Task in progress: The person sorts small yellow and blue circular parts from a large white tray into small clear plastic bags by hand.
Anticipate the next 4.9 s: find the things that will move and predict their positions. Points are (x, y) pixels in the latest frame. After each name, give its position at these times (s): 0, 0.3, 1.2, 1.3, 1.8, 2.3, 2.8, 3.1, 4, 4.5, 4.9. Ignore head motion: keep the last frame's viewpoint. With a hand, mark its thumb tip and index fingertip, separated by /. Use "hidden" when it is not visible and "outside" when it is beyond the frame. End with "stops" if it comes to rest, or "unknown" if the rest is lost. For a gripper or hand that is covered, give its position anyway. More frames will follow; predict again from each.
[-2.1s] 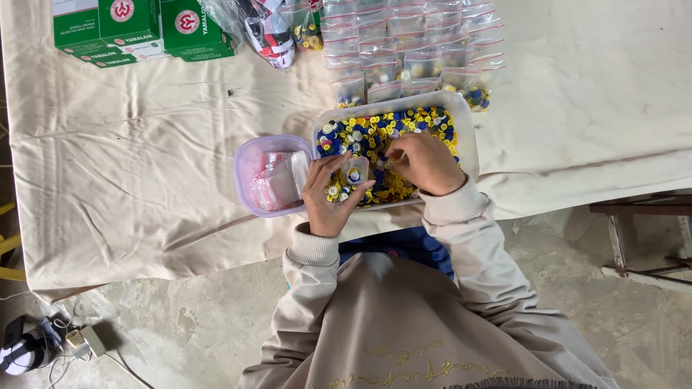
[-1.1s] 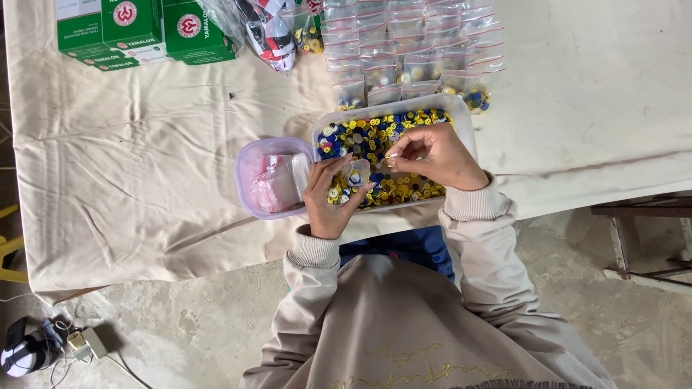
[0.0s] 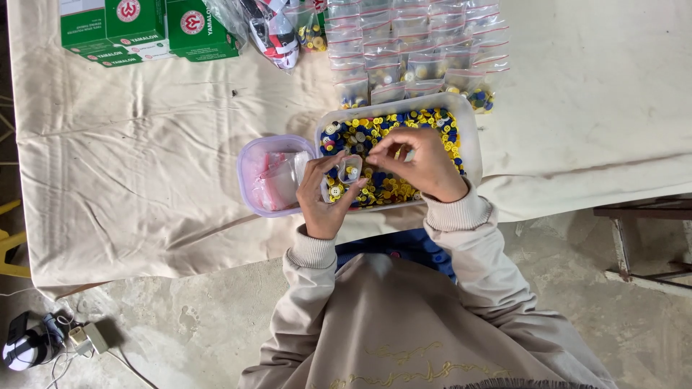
small clear zip bag: (348, 170) (347, 170) (361, 171) stops
pinch of blue and yellow buttons: hidden hidden (387, 155) (381, 157) (371, 164) (370, 165) (369, 166) hidden hidden hidden hidden
left hand: (364, 178)/(342, 154) (363, 179)/(338, 154) (377, 180)/(356, 152) (377, 180)/(355, 154) (375, 180)/(357, 154) (375, 180)/(356, 153) (376, 180)/(355, 154) (374, 179)/(354, 153) (376, 179)/(353, 152) (377, 180)/(356, 152) (379, 181)/(360, 154)
right hand: (369, 157)/(369, 152) (363, 195)/(367, 186) (383, 157)/(385, 146) (379, 160)/(381, 148) (370, 167)/(369, 157) (369, 168)/(369, 158) (371, 169)/(366, 160) (371, 167)/(368, 147) (383, 180)/(385, 175) (378, 167)/(373, 158) (370, 166)/(371, 156)

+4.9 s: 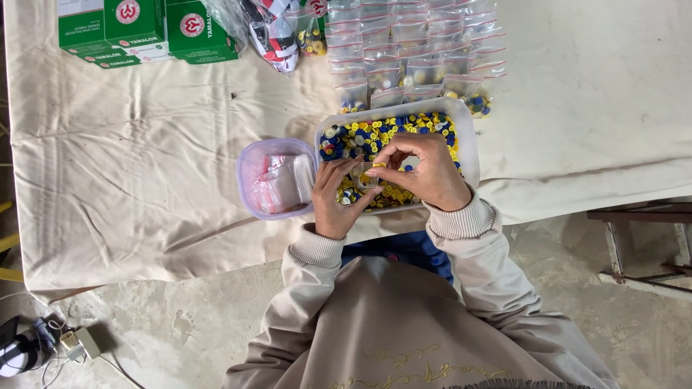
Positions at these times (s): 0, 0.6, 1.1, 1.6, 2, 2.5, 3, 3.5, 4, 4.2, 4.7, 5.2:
small clear zip bag: (362, 177) (359, 177) (340, 169) (333, 166) (361, 176) (360, 173) (333, 168) (338, 171) (359, 176) (360, 176) (363, 176) (339, 169)
pinch of yellow buttons: (378, 165) (365, 175) hidden hidden hidden hidden hidden hidden hidden hidden hidden hidden
white button: hidden hidden hidden hidden (398, 150) (367, 174) hidden hidden hidden hidden hidden hidden
left hand: (379, 185)/(361, 159) (375, 183)/(358, 159) (358, 179)/(330, 150) (352, 175)/(325, 152) (377, 185)/(356, 158) (376, 183)/(359, 157) (351, 176)/(324, 152) (356, 179)/(329, 151) (376, 181)/(357, 157) (377, 182)/(358, 160) (377, 181)/(360, 158) (357, 176)/(331, 154)
right hand: (371, 170)/(373, 160) (364, 174)/(365, 169) (371, 173)/(369, 172) (351, 195)/(352, 189) (390, 159)/(392, 135) (363, 178)/(368, 169) (350, 198)/(356, 185) (356, 192)/(360, 190) (383, 179)/(383, 171) (381, 178)/(381, 165) (373, 176)/(376, 167) (370, 164)/(368, 159)

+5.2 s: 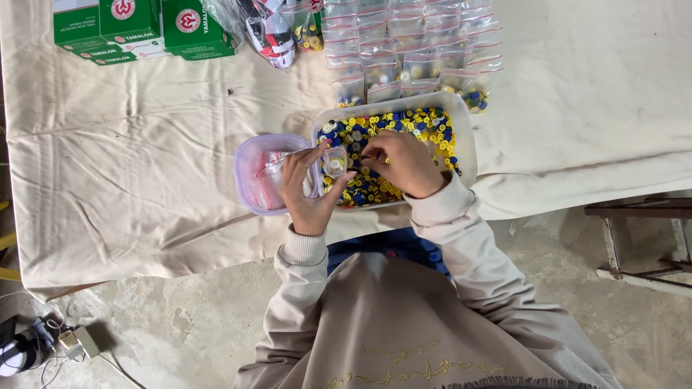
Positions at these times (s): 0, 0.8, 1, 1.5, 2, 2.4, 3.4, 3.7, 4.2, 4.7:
small clear zip bag: (334, 163) (336, 166) (346, 166) (340, 165) (336, 165) (354, 166) (366, 155) (368, 158) (367, 146) (341, 120)
left hand: (352, 170)/(326, 148) (356, 173)/(329, 149) (362, 173)/(340, 148) (357, 172)/(330, 148) (355, 174)/(328, 150) (370, 173)/(348, 148) (378, 167)/(376, 150) (373, 156)/(376, 155) (357, 139)/(364, 148) (326, 118)/(324, 114)
right hand: (366, 159)/(364, 154) (368, 159)/(368, 146) (361, 170)/(356, 149) (370, 172)/(370, 171) (370, 166)/(369, 165) (370, 161)/(370, 155) (371, 148)/(368, 146) (370, 146)/(368, 143) (380, 129)/(377, 128) (385, 136)/(377, 115)

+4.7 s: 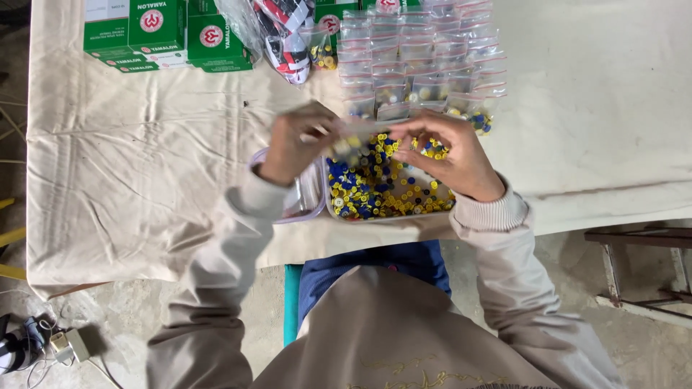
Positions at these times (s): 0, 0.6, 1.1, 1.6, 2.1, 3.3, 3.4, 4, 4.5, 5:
small clear zip bag: (357, 136) (308, 49) (317, 46) stops
small clear zip bag: hidden hidden hidden hidden hidden (355, 163) (362, 163) (373, 190) (354, 175) (377, 187)
left hand: (340, 133)/(339, 130) (296, 48)/(296, 41) (318, 42)/(311, 38) (320, 50)/(318, 28) (294, 170)/(282, 157) (368, 181)/(329, 156) (364, 176)/(292, 154) (361, 195)/(366, 202) (372, 190)/(365, 201) (367, 182)/(377, 171)
right hand: (396, 153)/(389, 133) (421, 185)/(419, 170) (417, 187)/(413, 173) (417, 187)/(412, 177) (412, 189)/(409, 179) (380, 184)/(382, 188) (384, 186)/(388, 190) (386, 189)/(381, 189) (374, 189)/(373, 190) (379, 191)/(378, 187)

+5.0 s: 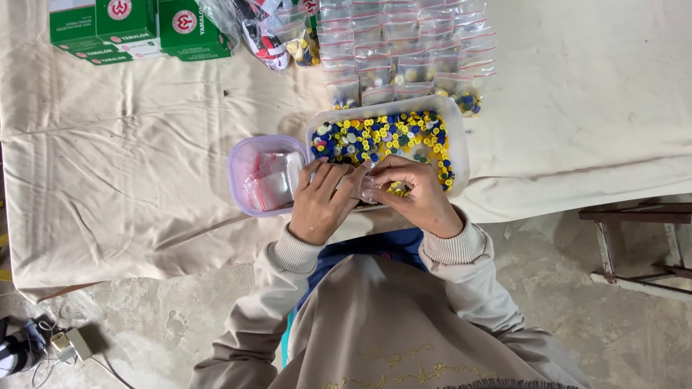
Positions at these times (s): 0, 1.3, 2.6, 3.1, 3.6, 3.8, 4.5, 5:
small clear zip bag: (365, 184) (352, 167) (312, 166) (329, 171) (356, 175) (355, 175) (356, 175) (340, 168)
pinch of blue buttons: hidden hidden hidden (358, 180) (371, 164) (369, 165) (362, 164) hidden
left hand: (355, 178)/(365, 167) (323, 174)/(308, 152) (343, 176)/(308, 144) (358, 184)/(326, 146) (376, 183)/(353, 156) (375, 183)/(352, 156) (375, 182)/(353, 156) (364, 181)/(335, 151)
right hand: (367, 188)/(366, 184) (380, 172)/(381, 158) (355, 187)/(358, 181) (362, 176)/(359, 170) (369, 171)/(366, 158) (366, 172)/(365, 156) (358, 161)/(361, 151) (365, 147)/(368, 140)

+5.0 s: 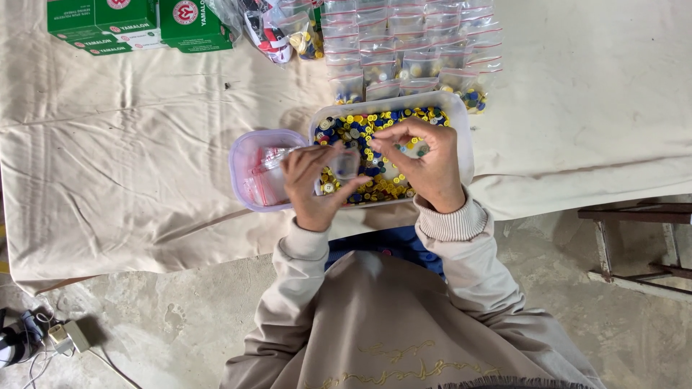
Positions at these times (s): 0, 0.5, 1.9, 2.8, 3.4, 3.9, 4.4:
small clear zip bag: (344, 163) (303, 163) (356, 171) (325, 167) (302, 169) (316, 171) (346, 171)
cream button: hidden hidden (375, 173) (322, 172) (305, 172) (315, 175) hidden
cream button: hidden hidden hidden hidden hidden (355, 139) (369, 163)
left hand: (368, 177)/(340, 145) (336, 168)/(294, 136) (375, 181)/(353, 150) (353, 181)/(319, 144) (334, 175)/(293, 143) (347, 179)/(310, 145) (365, 177)/(341, 149)
right hand: (370, 142)/(373, 135) (330, 185)/(332, 176) (372, 179)/(366, 161) (376, 145)/(373, 126) (351, 147)/(348, 129) (357, 143)/(356, 137) (372, 171)/(365, 158)

